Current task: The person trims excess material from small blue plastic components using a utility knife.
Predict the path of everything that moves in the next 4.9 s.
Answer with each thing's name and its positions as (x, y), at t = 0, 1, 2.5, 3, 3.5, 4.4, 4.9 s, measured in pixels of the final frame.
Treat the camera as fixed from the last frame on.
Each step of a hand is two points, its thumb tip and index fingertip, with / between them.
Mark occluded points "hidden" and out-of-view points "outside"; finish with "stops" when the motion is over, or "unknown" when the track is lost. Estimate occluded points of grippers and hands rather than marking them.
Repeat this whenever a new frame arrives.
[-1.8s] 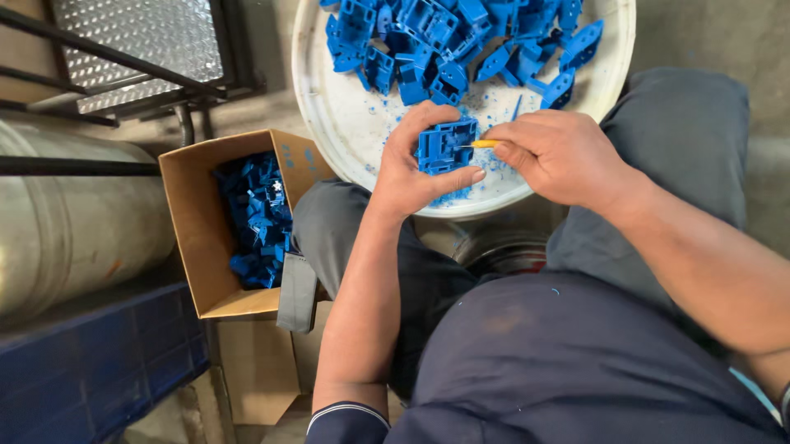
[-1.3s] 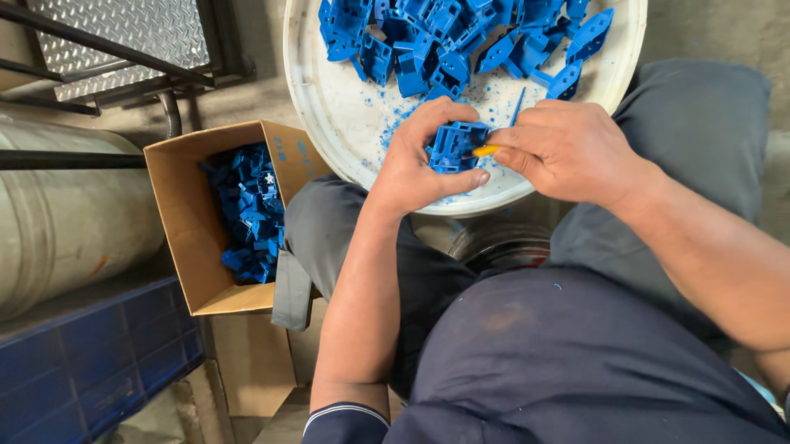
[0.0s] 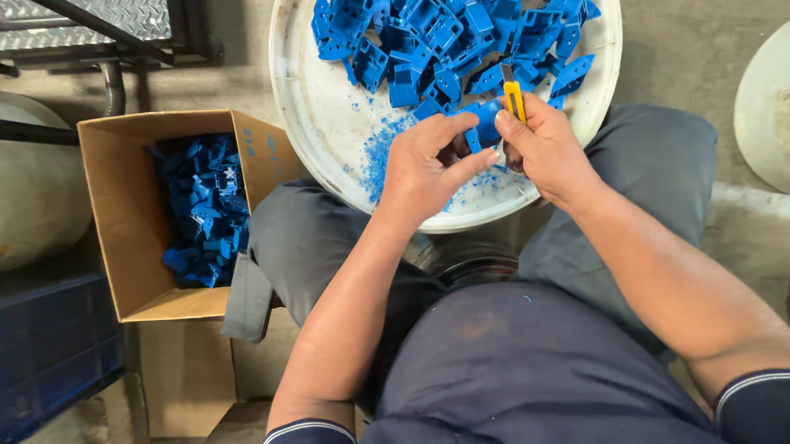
yellow utility knife: (513, 99) hidden (458, 179) (465, 172) (491, 200) (509, 173) (506, 183)
left hand: (495, 159)/(477, 125) (519, 197)/(527, 189) (335, 213)/(321, 194) (243, 295)/(241, 287) (319, 323)/(333, 318) (327, 303)/(345, 294) (301, 267)/(303, 248)
right hand: (501, 114)/(495, 117) (522, 153)/(523, 114) (460, 191)/(455, 175) (473, 185)/(464, 167) (506, 214)/(479, 195) (525, 187)/(509, 168) (516, 197)/(506, 180)

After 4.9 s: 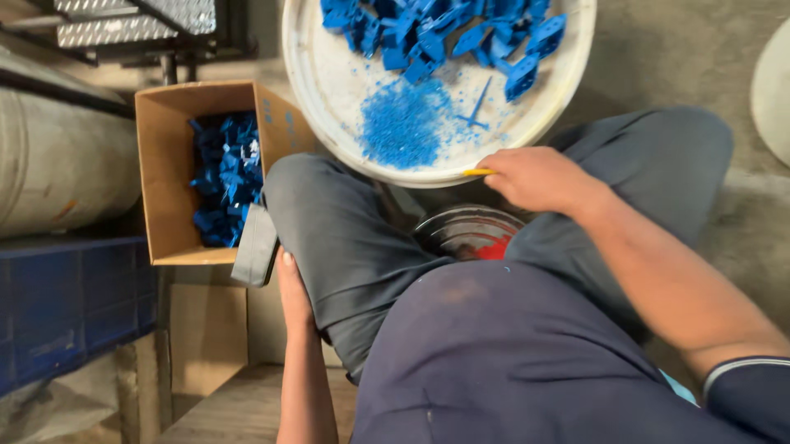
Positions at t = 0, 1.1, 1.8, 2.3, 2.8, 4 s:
yellow utility knife: (479, 171) (506, 113) (471, 155) (458, 163) (495, 132) (468, 159)
blue plastic housing: (521, 76) (490, 123) (436, 174) (431, 176) (438, 165) (442, 162)
left hand: (288, 254)/(293, 239) (427, 184)/(413, 158) (439, 173)/(438, 153) (444, 172)/(437, 160) (436, 161)/(431, 154) (446, 128)/(441, 122)
right hand: (489, 184)/(480, 170) (501, 123)/(503, 105) (454, 165)/(452, 145) (447, 167)/(454, 157) (471, 145)/(479, 136) (440, 203)/(458, 162)

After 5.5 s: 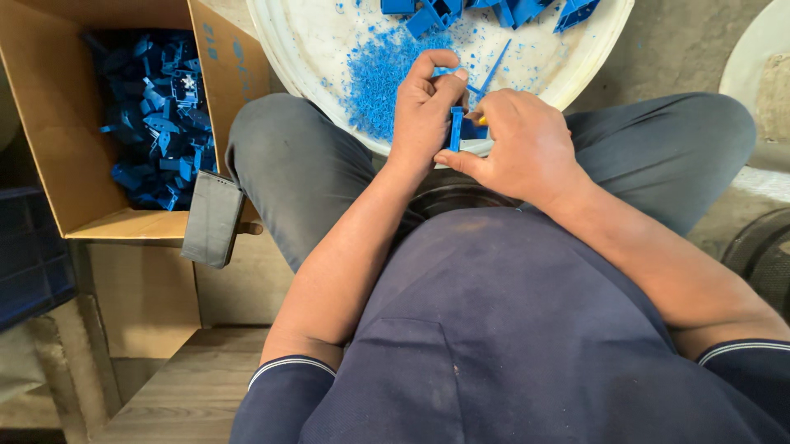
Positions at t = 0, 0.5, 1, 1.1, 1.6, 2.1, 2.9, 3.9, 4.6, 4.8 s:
yellow utility knife: (479, 118) (480, 129) (478, 134) (478, 136) (476, 148) (512, 104) (500, 103) (497, 118) (506, 104) (503, 108)
blue plastic housing: (457, 123) (457, 121) (457, 119) (457, 119) (456, 118) (466, 106) (467, 112) (473, 108) (475, 92) (476, 94)
left hand: (464, 73)/(460, 64) (465, 74)/(462, 64) (462, 72)/(458, 64) (462, 71)/(457, 63) (459, 66)/(456, 60) (445, 55)/(471, 84) (457, 63)/(458, 99) (464, 60)/(461, 101) (464, 82)/(460, 86) (470, 95)/(461, 96)
right hand: (442, 162)/(475, 120) (443, 161)/(480, 132) (441, 158)/(480, 137) (441, 158)/(479, 140) (439, 156)/(482, 148) (472, 114)/(495, 100) (452, 159)/(494, 103) (458, 146)/(506, 131) (468, 129)/(500, 109) (465, 128)/(500, 115)

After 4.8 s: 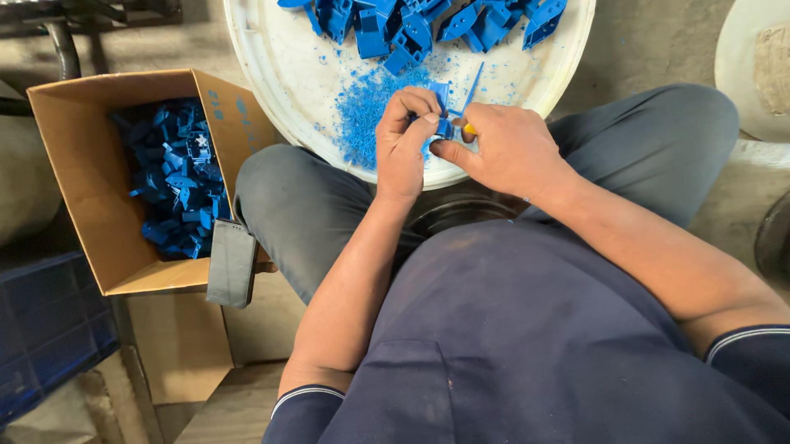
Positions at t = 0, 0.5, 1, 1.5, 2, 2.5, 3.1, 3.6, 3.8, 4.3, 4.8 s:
yellow utility knife: (469, 128) (468, 138) (447, 141) (483, 133) (484, 131) (486, 129) (466, 115) (470, 121) (468, 124) (463, 132) (460, 146)
blue plastic housing: (439, 120) (440, 115) (427, 137) (430, 139) (431, 140) (433, 137) (431, 122) (438, 131) stops
left hand: (435, 121)/(426, 123) (437, 121)/(428, 121) (393, 90)/(411, 107) (418, 92)/(417, 111) (418, 92)/(417, 112) (418, 93)/(415, 120) (426, 84)/(427, 94) (431, 86)/(435, 108) (440, 89)/(441, 111) (442, 90)/(439, 114) (435, 85)/(433, 112)
right hand: (435, 152)/(469, 134) (438, 144)/(471, 144) (452, 142)/(446, 147) (440, 150)/(441, 141) (439, 152)/(441, 142) (438, 153)/(438, 130) (467, 121)/(455, 107) (438, 178)/(461, 122) (436, 181)/(465, 127) (430, 186)/(465, 129) (430, 174)/(459, 146)

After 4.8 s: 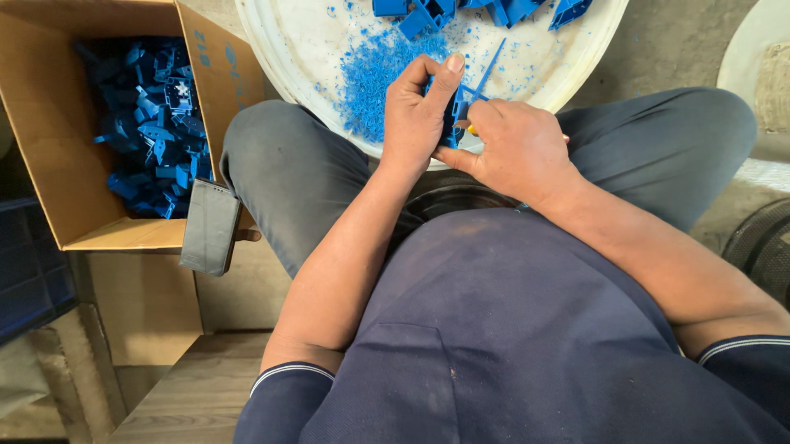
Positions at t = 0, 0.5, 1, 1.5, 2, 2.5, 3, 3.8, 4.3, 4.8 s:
yellow utility knife: (474, 130) (474, 126) (473, 132) (482, 109) (481, 109) (479, 109) (478, 130) (486, 115) (483, 96) (468, 87)
blue plastic housing: (453, 117) (453, 115) (452, 111) (447, 98) (451, 100) (451, 101) (455, 108) (457, 91) (447, 102) (454, 113)
left hand: (456, 60)/(449, 91) (454, 58)/(446, 91) (450, 56)/(443, 90) (420, 44)/(427, 77) (439, 46)/(436, 77) (439, 48)/(436, 78) (449, 57)/(438, 86) (435, 58)/(433, 75) (420, 49)/(425, 76) (439, 58)/(439, 86)
right hand: (441, 157)/(473, 130) (438, 156)/(475, 128) (437, 155)/(478, 136) (444, 142)/(474, 112) (444, 136)/(479, 107) (444, 138)/(476, 107) (443, 151)/(478, 140) (450, 125)/(488, 129) (480, 99)/(487, 104) (467, 83)/(488, 84)

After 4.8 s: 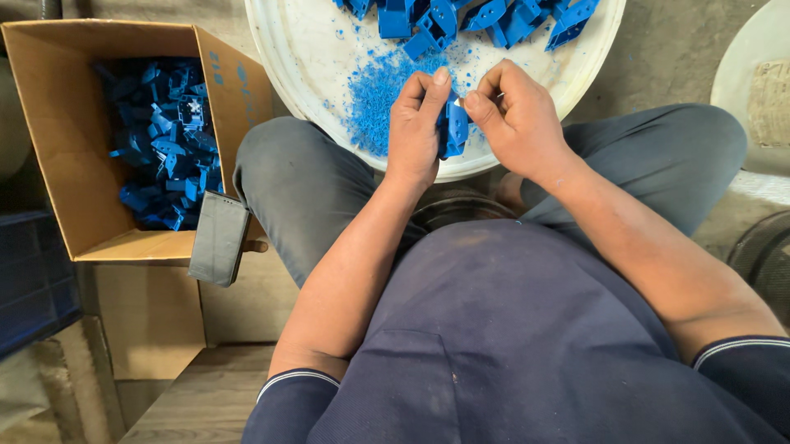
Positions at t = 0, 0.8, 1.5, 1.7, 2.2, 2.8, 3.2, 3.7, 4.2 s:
yellow utility knife: (467, 102) (500, 126) (489, 133) (487, 133) (491, 134) (493, 119) (487, 125) (486, 124) (485, 134)
left hand: (440, 76)/(439, 101) (441, 83)/(449, 89) (426, 75)/(444, 87) (427, 74)/(444, 87) (426, 78)/(435, 85) (452, 87)/(454, 88) (451, 91)/(447, 95) stops
right hand: (466, 99)/(486, 100) (460, 146)/(484, 113) (458, 153)/(487, 131) (457, 149)/(494, 139) (456, 154)/(490, 148) (464, 133)/(484, 122) (450, 179)/(481, 126) (448, 180)/(487, 129) (447, 174)/(488, 138)

